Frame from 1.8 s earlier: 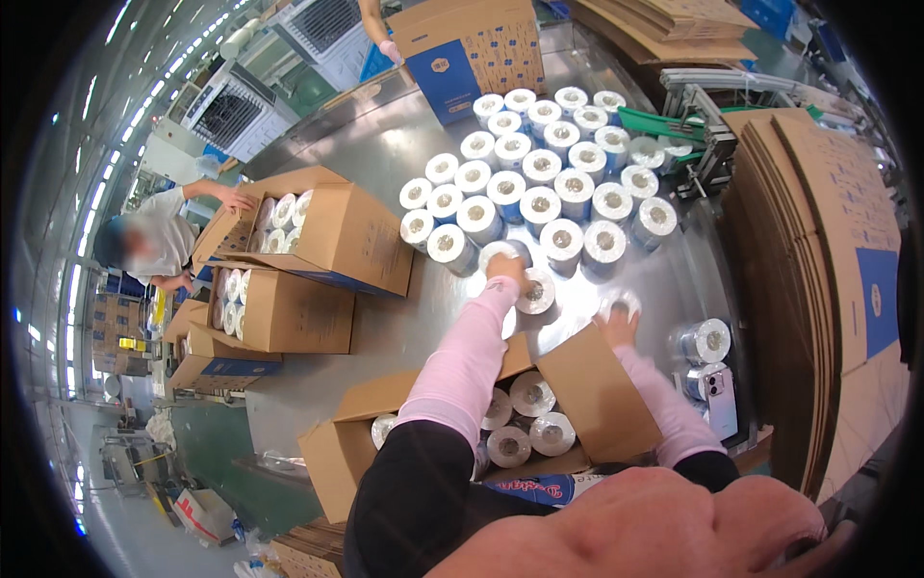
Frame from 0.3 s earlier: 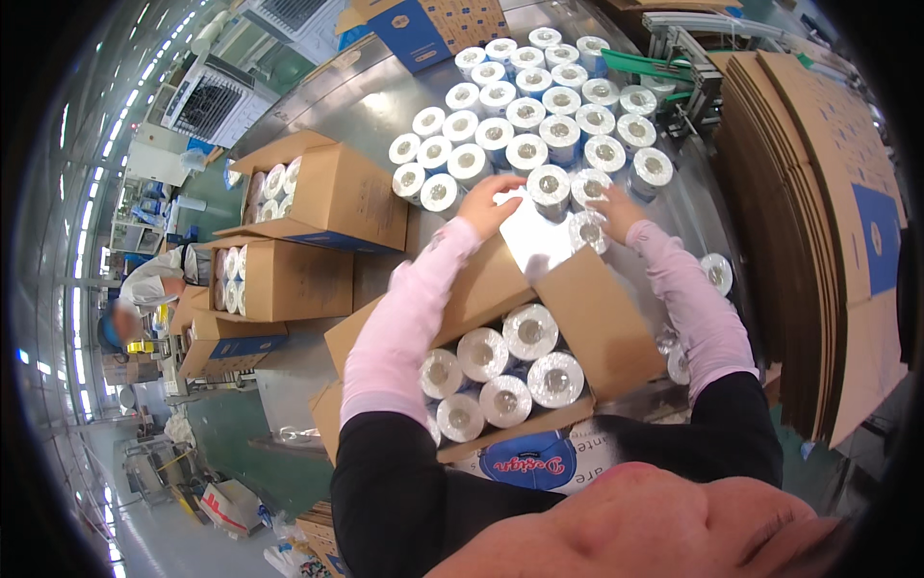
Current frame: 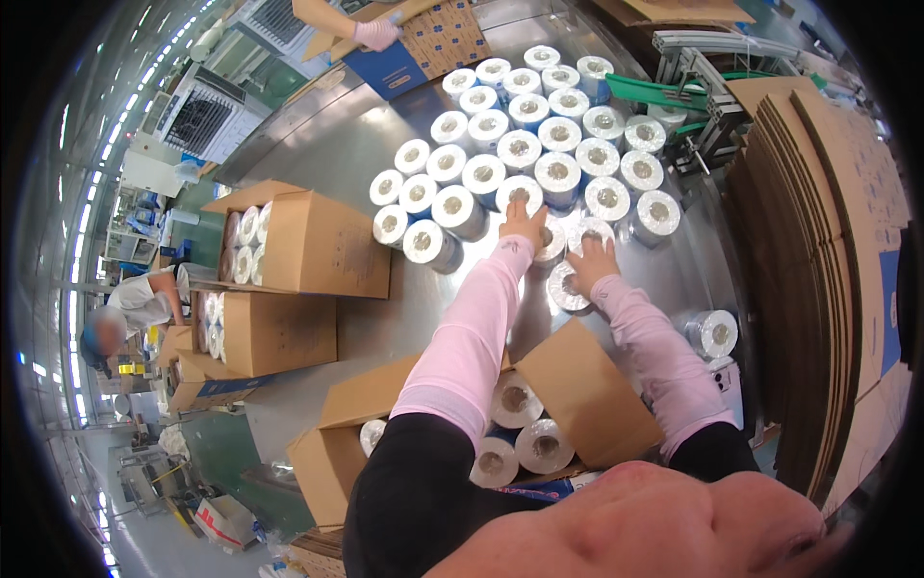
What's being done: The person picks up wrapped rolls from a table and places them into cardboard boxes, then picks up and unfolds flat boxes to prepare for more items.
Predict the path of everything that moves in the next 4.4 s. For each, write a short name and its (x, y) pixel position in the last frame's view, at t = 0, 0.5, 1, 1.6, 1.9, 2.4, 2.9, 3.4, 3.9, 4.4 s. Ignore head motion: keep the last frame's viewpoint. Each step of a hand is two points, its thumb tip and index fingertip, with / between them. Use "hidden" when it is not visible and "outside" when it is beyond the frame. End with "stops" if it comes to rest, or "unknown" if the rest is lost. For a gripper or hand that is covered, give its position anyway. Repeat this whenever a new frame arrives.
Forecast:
pair of wrapped rolls: (531, 218) (492, 259) (378, 500) (364, 468) stops
pair of wrapped rolls: (580, 263) (620, 331) (485, 403) (418, 477) stops
pair of wrapped rolls: (410, 236) (410, 236) (410, 236) (410, 236) (410, 236) (417, 263) (434, 253) (449, 471) (476, 494) (476, 489)
pair of wrapped rolls: hidden hidden hidden (611, 222) (611, 222) (614, 221) (628, 316) (521, 453) (546, 481) (539, 473)
left hand: (544, 231)/(543, 206) (496, 260)/(480, 246) (349, 507)/(351, 485) (364, 417)/(362, 395) (422, 268)/(400, 255) (439, 250)/(409, 255) (402, 262)/(403, 234) (465, 481)/(461, 460) (483, 498)/(485, 482) (473, 489)/(483, 469)
right hand: (570, 280)/(573, 259) (597, 341)/(604, 339) (469, 385)/(448, 377) (469, 408)/(450, 377) (547, 338)/(548, 306) (597, 224)/(616, 210) (601, 324)/(602, 311) (514, 423)/(495, 414) (543, 470)/(526, 459) (541, 475)/(529, 461)

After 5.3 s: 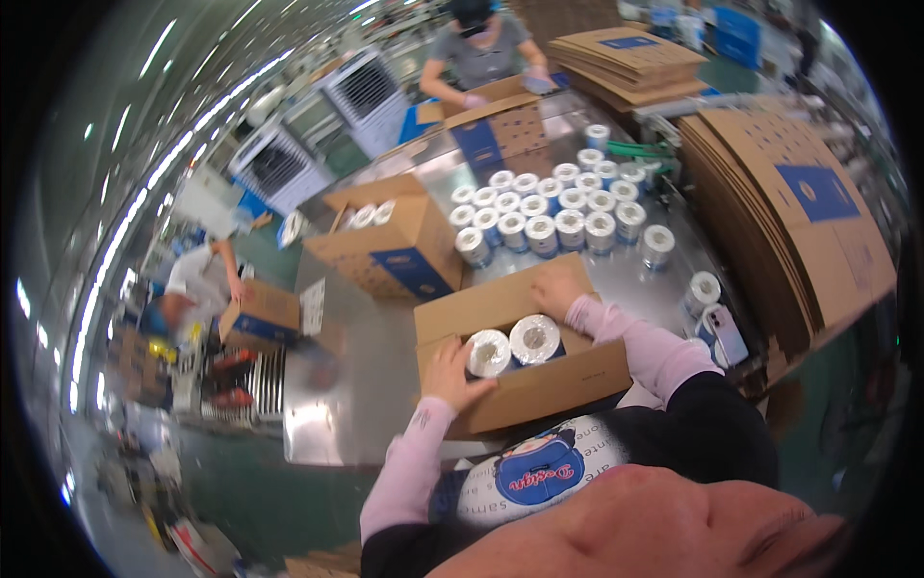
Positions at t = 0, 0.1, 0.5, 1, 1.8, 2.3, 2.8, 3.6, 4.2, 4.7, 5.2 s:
cardboard box with blue label: (520, 354) (523, 352) (522, 375) (438, 377) (286, 339) stops
cardboard box with blue label: (804, 199) (804, 199) (804, 199) (804, 199) (804, 199) (805, 200) (658, 88) (543, 253) (417, 250) (476, 317) (485, 369)
open carton filled with rolls: (387, 240) (387, 240) (387, 240) (387, 240) (387, 240) (387, 240) (387, 240) (387, 240) (327, 234) stops
left hand: (493, 380)/(474, 344) (497, 367)/(478, 337) (482, 364)/(474, 348) (547, 398)/(542, 359) (491, 439)/(480, 428) (491, 442)/(485, 436) (501, 429)/(499, 416) (460, 451)/(458, 452) (462, 452)/(459, 451) (426, 402)/(414, 401) (347, 315)/(330, 317)
right hand: (533, 294)/(538, 291) (551, 274)/(555, 264) (596, 349)/(593, 342) (545, 341)/(540, 329) (724, 254)/(734, 230) (801, 255)/(802, 249) (782, 234)/(794, 209) (624, 263)/(619, 250) (453, 287)/(450, 280) (529, 294)/(514, 286) (552, 357)/(527, 317)

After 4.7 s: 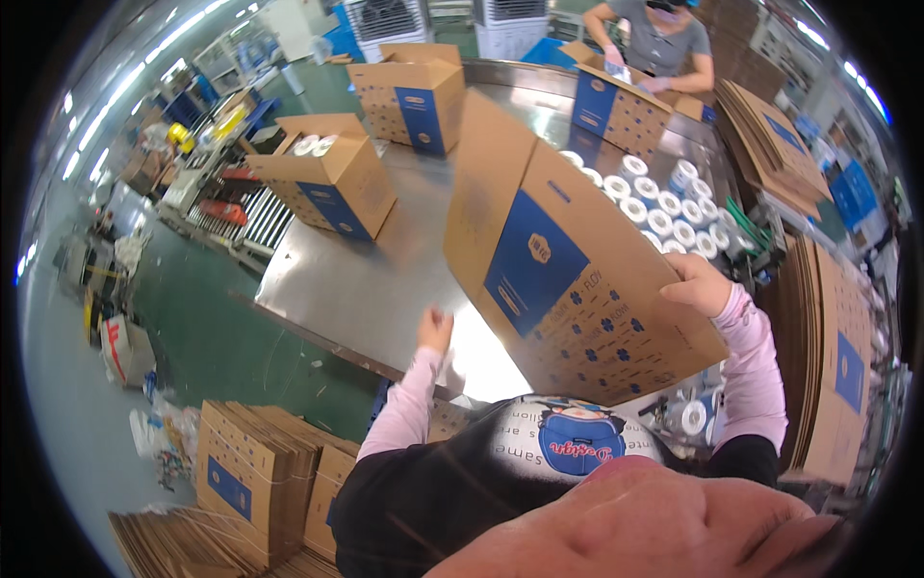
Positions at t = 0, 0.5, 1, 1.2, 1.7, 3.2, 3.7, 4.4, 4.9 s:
cardboard box with blue label: (563, 267) (571, 337) (605, 304) (594, 311) (601, 304) (566, 329) (512, 311) (572, 319) (549, 337)
left hand: (452, 316)/(437, 307) (456, 189)/(419, 178) (421, 255)/(458, 187) (462, 259)/(484, 191) (534, 325)/(507, 317) (552, 283)/(572, 265) (408, 231)/(396, 220) (470, 249)/(476, 252) (504, 263)/(476, 264)
right hand: (664, 293)/(647, 274) (661, 365)/(652, 312) (730, 333)/(714, 314) (679, 291)/(677, 292) (633, 329)/(631, 323) (646, 318)/(636, 308) (643, 327)/(652, 289) (671, 288)/(677, 272) (615, 313)/(633, 287)

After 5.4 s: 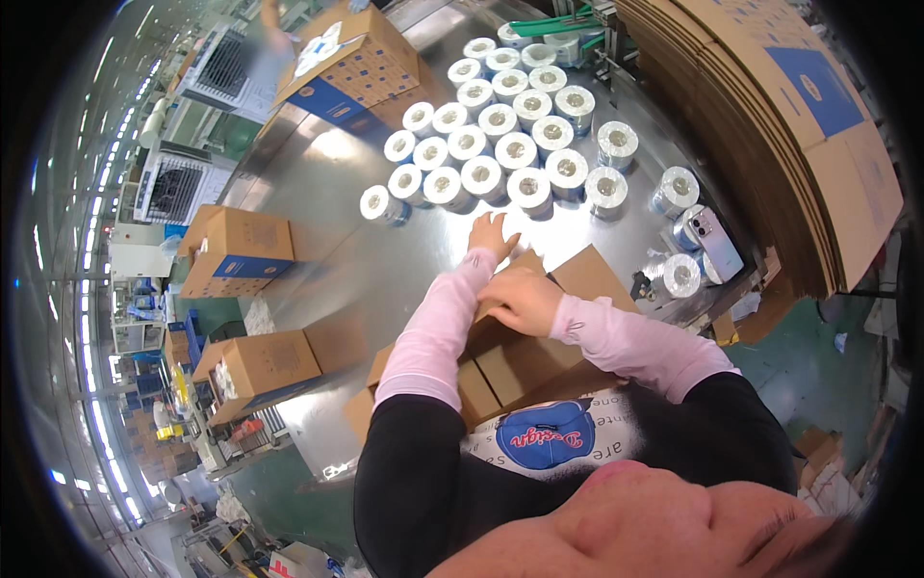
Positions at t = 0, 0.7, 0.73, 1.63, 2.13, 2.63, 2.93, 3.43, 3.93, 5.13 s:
cardboard box with blue label: (498, 354) (511, 336) stops
pair of wrapped rolls: (507, 185) (505, 208) (500, 205) (528, 335) stops
pair of wrapped rolls: (611, 168) (616, 203) (612, 209) (568, 308) (561, 304) stops
pair of wrapped rolls: hidden hidden hidden hidden hidden (514, 165) (509, 211) (367, 322) (413, 421) (464, 365)
pair of wrapped rolls: hidden hidden hidden hidden (562, 175) (570, 180) (595, 226) (582, 135) (466, 381) (496, 348)
left hand: (515, 236)/(505, 213) (515, 210)/(502, 204) (502, 204)/(492, 199) (533, 347)/(530, 335) (502, 192)/(501, 171) (530, 176)/(519, 160) (523, 212)/(507, 198) (353, 345)/(349, 325) (425, 441)/(421, 423) (477, 389)/(493, 368)
right hand: (498, 307)/(489, 295) (608, 216)/(611, 201) (608, 224)/(611, 210) (567, 326)/(557, 319) (571, 228)/(562, 195) (565, 199)/(563, 183) (589, 244)/(591, 232) (617, 138)/(597, 113) (482, 385)/(474, 384) (587, 252)/(565, 214)

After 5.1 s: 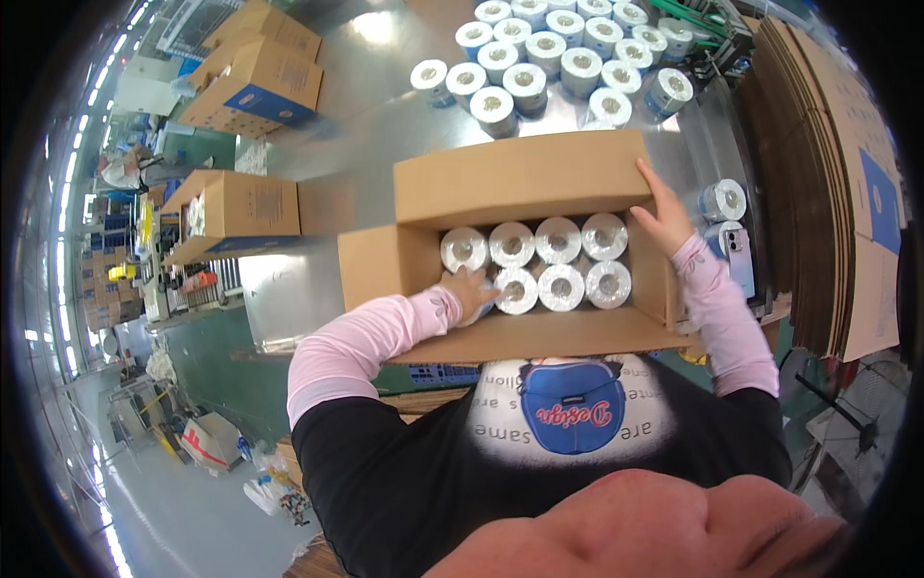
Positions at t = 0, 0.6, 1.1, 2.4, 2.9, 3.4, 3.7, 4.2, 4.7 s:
pair of wrapped rolls: (466, 272) (483, 251) (483, 251) hidden hidden hidden hidden hidden hidden
pair of wrapped rolls: hidden (512, 67) (478, 111) (445, 282) stops
pair of wrapped rolls: (615, 92) (615, 92) (620, 124) (492, 275) stops
pair of wrapped rolls: hidden hidden hidden hidden hidden (536, 124) (536, 137) (548, 90) (528, 253)
pair of wrapped rolls: hidden hidden hidden hidden hidden (687, 141) (672, 128) (668, 221) (651, 165)
left hand: (473, 301)/(495, 285) (533, 115)/(542, 109) (488, 119)/(479, 104) (449, 253)/(458, 223) (549, 173)/(547, 143) (539, 130)/(545, 122) (540, 142)/(547, 132) (527, 98)/(520, 84) (517, 273)/(523, 250)
right hand: (646, 204)/(641, 161) (615, 152)/(615, 112) (609, 137)/(612, 126) (572, 210)/(553, 173) (664, 214)/(667, 189) (704, 154)/(699, 144) (667, 130)/(667, 116) (640, 224)/(639, 212) (679, 169)/(652, 135)

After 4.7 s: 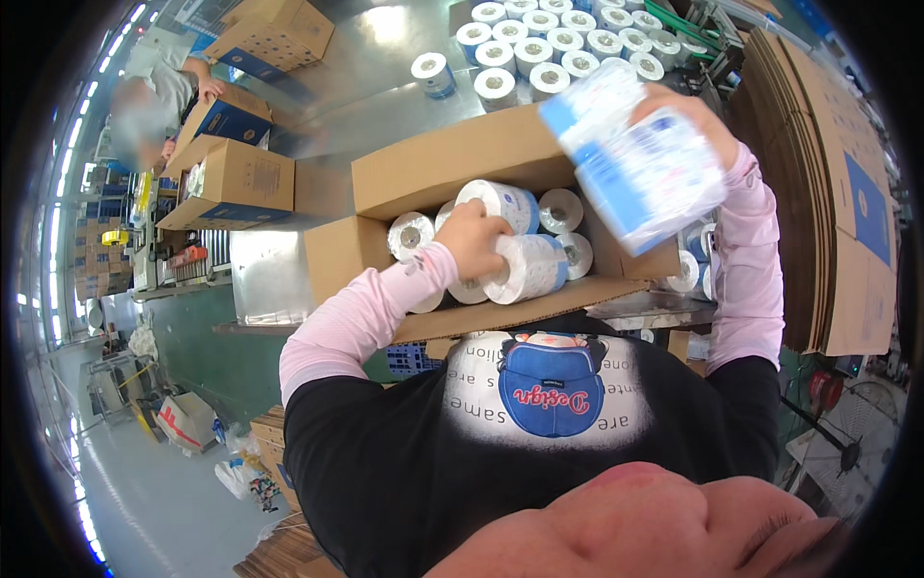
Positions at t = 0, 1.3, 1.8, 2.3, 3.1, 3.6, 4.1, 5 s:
pair of wrapped rolls: (511, 240) (522, 248) stops
pair of wrapped rolls: (635, 156) (571, 230) stops
pair of wrapped rolls: hidden hidden hidden (553, 78) (528, 92) (517, 95) (403, 245) (371, 234)
pair of wrapped rolls: hidden hidden hidden (639, 88) (629, 86) (649, 161) (461, 226) hidden
left hand: (498, 255)/(506, 235) (535, 267)/(540, 236) (537, 226)/(537, 204) (572, 255)/(592, 230) (547, 94)/(517, 86) (520, 98)/(505, 92) (381, 252)/(389, 225) (573, 96)/(564, 78)
right hand: (660, 157)/(635, 124) (585, 248)/(578, 245) (585, 256)/(580, 244) (620, 231)/(630, 194) (610, 115)/(611, 90) (637, 197)/(639, 185) (523, 194)/(502, 177) (675, 142)/(683, 129)

